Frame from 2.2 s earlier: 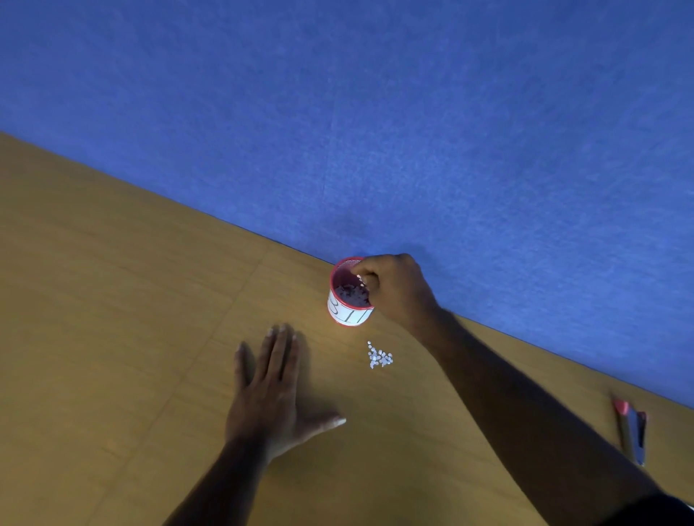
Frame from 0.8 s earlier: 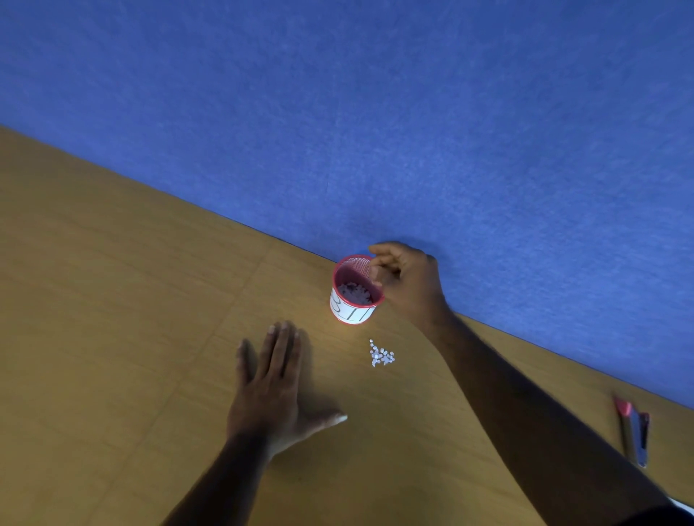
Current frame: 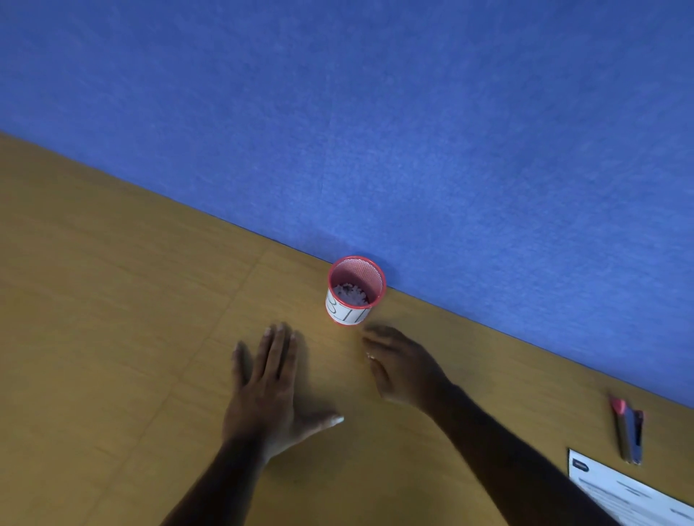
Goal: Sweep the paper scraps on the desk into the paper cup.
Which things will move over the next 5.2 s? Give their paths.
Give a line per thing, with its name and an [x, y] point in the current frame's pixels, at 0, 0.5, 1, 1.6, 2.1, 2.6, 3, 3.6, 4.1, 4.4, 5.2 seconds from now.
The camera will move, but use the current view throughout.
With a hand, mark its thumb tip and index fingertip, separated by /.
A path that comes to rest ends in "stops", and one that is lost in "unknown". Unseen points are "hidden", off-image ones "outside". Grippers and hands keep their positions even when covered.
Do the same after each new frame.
pinch of white paper scraps: [379, 357] [381, 359] [376, 359] [381, 354] [364, 266] [350, 281] hidden hidden hidden hidden hidden
right hand: [373, 369]/[365, 348] [386, 363]/[389, 344] [368, 370]/[376, 361] [381, 353]/[387, 352] [363, 270]/[368, 267] [360, 285]/[348, 278] [353, 288]/[341, 269] [389, 286]/[373, 278] [384, 374]/[390, 353] [374, 372]/[383, 355] [383, 348]/[388, 352]

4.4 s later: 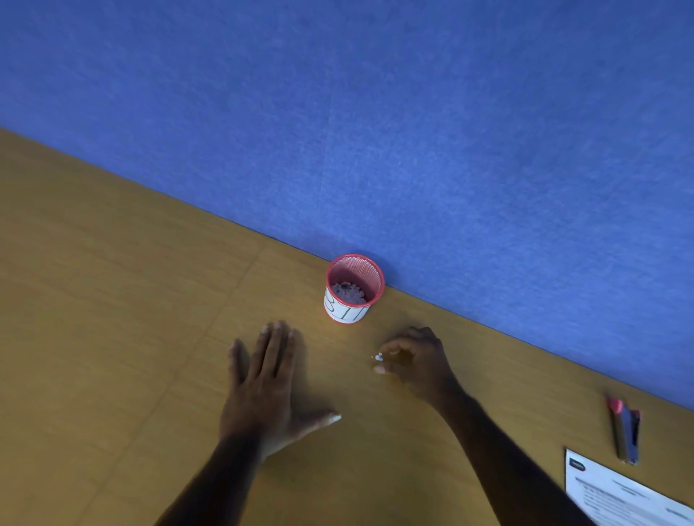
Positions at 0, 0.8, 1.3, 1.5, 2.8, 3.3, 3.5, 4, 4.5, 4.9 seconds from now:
pinch of white paper scraps: [378, 358] [379, 351] [365, 269] [354, 280] hidden hidden hidden hidden hidden hidden
right hand: [373, 372]/[381, 354] [381, 347]/[386, 352] [367, 271]/[373, 275] [363, 284]/[358, 279] [363, 274]/[372, 278] [389, 359]/[392, 340] [387, 359]/[389, 341] [380, 374]/[376, 356] [370, 368]/[379, 363] [369, 367]/[368, 360]

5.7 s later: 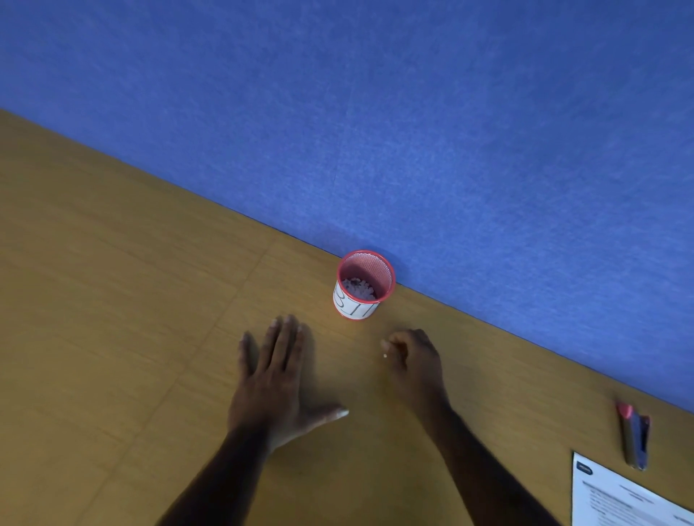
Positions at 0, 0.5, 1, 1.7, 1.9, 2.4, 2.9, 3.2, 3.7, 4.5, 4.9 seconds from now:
pinch of white paper scraps: [383, 344] [369, 266] [377, 271] [372, 283] hidden hidden hidden hidden hidden hidden hidden
right hand: [387, 343]/[389, 348] [371, 266]/[376, 269] [376, 274]/[377, 270] [376, 270]/[382, 267] [373, 275]/[379, 264] [395, 317]/[404, 310] [383, 360]/[385, 354] [383, 357]/[384, 353] [386, 356]/[389, 353] [392, 357]/[389, 355] [391, 358]/[388, 355]

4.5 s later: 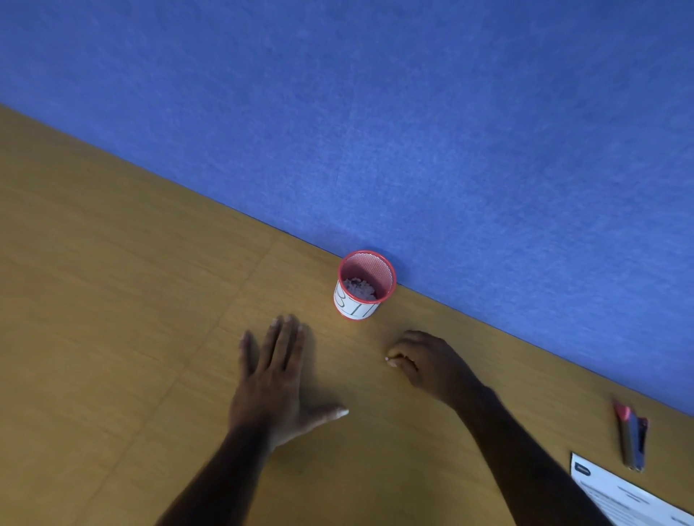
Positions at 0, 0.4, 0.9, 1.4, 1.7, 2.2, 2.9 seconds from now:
tiny white paper scrap: [387, 358] [387, 357] [386, 355] [397, 330] [378, 274] [371, 271] hidden
right hand: [392, 357]/[390, 355] [391, 358]/[388, 356] [391, 363]/[391, 358] [401, 331]/[402, 334] [386, 277]/[386, 278] [370, 270]/[381, 265] [378, 285]/[373, 246]

